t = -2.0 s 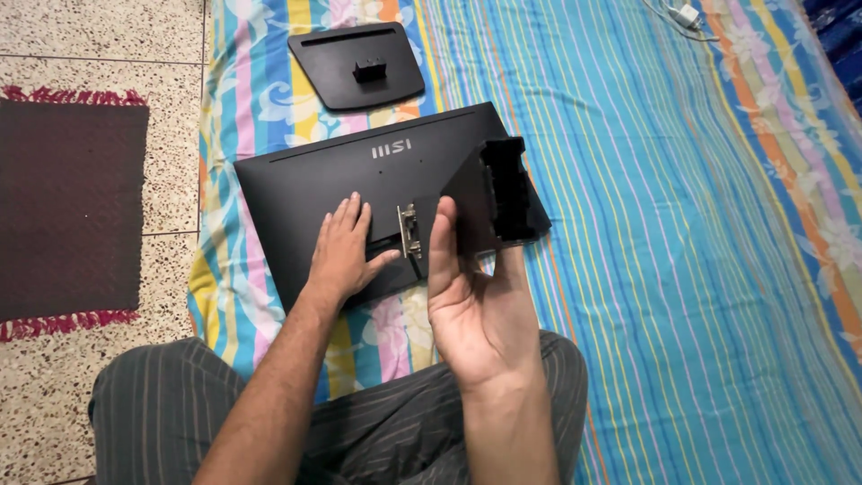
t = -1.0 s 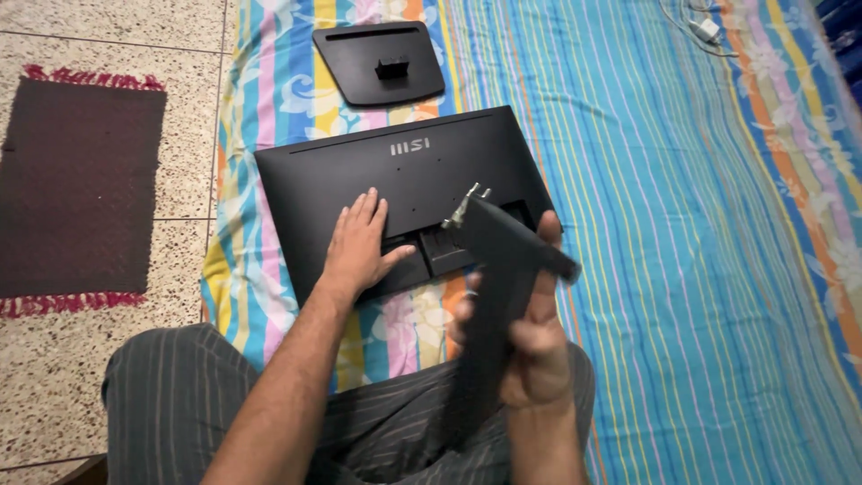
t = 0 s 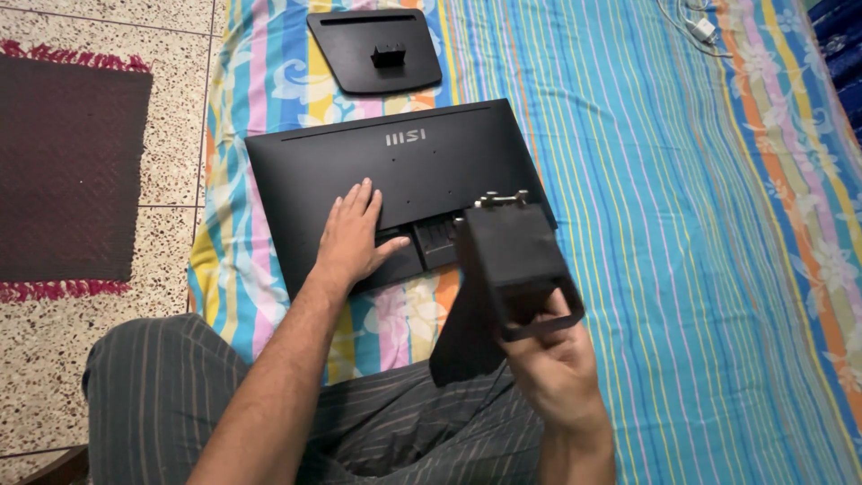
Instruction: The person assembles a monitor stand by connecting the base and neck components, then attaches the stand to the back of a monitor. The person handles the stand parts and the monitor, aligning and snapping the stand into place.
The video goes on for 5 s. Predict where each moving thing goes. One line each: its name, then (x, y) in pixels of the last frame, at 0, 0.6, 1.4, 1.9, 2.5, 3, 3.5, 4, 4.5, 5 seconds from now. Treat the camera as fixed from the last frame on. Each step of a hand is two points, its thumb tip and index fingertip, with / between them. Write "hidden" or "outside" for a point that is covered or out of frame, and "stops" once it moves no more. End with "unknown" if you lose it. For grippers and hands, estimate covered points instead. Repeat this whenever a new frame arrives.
black monitor stand neck: (498, 283) (562, 319) (482, 293) (463, 276) (459, 275) (449, 276) stops
left hand: (406, 242)/(375, 190) (394, 243)/(380, 196) (406, 251)/(391, 203) (397, 226)/(375, 182) (396, 217)/(372, 178) (397, 218)/(374, 178) (398, 218)/(376, 178) stops
right hand: (509, 329)/(520, 265) (573, 309)/(564, 278) (459, 288)/(486, 267) (436, 269)/(465, 238) (433, 272)/(466, 238) (424, 274)/(456, 238) (419, 273)/(451, 239) (417, 272)/(445, 242) (416, 271)/(445, 242) (416, 268)/(452, 233)

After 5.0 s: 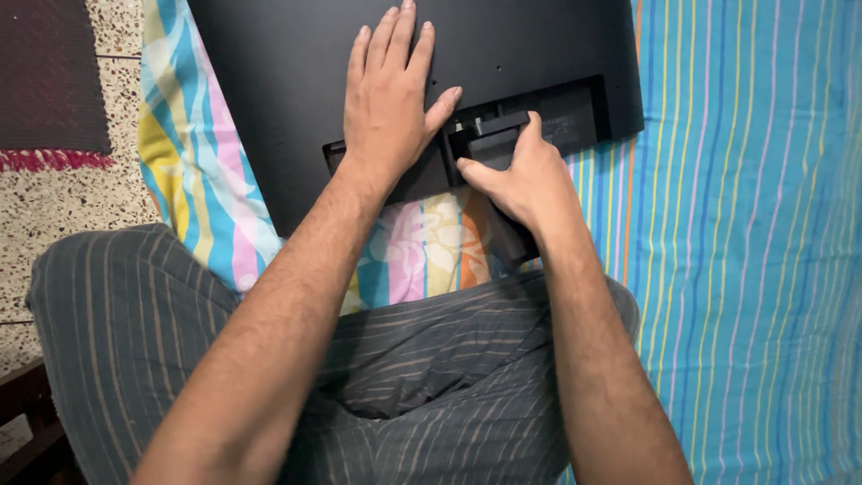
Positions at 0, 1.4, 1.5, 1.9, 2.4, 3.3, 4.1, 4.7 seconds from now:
black monitor stand neck: (502, 179) (517, 156) (515, 157) (507, 153) (505, 152) (505, 151) (502, 142) (500, 151)
left hand: (455, 93)/(426, 23) (463, 18)/outside (461, 42)/outside (449, 68)/outside (442, 65)/outside (442, 67)/outside stops
right hand: (465, 166)/(520, 119) (474, 137)/(536, 99) (475, 139)/(533, 107) (467, 137)/(531, 107) (466, 133)/(526, 100) (464, 127)/(521, 102) (460, 113)/(522, 83) (456, 117)/(521, 85)

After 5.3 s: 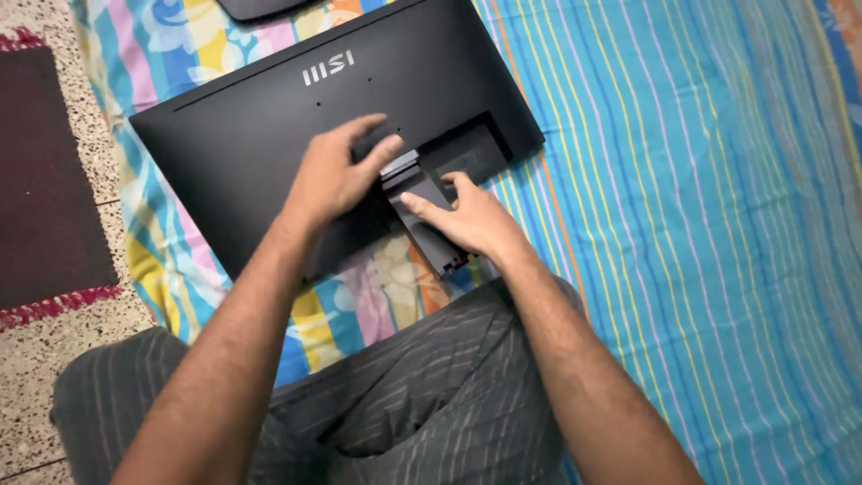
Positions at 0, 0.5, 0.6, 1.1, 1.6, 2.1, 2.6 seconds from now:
left hand: (395, 150)/(377, 120) (412, 196)/(397, 150) (412, 200)/(398, 153) stops
right hand: (408, 201)/(449, 179) (403, 213)/(435, 196) (403, 215)/(434, 198) stops

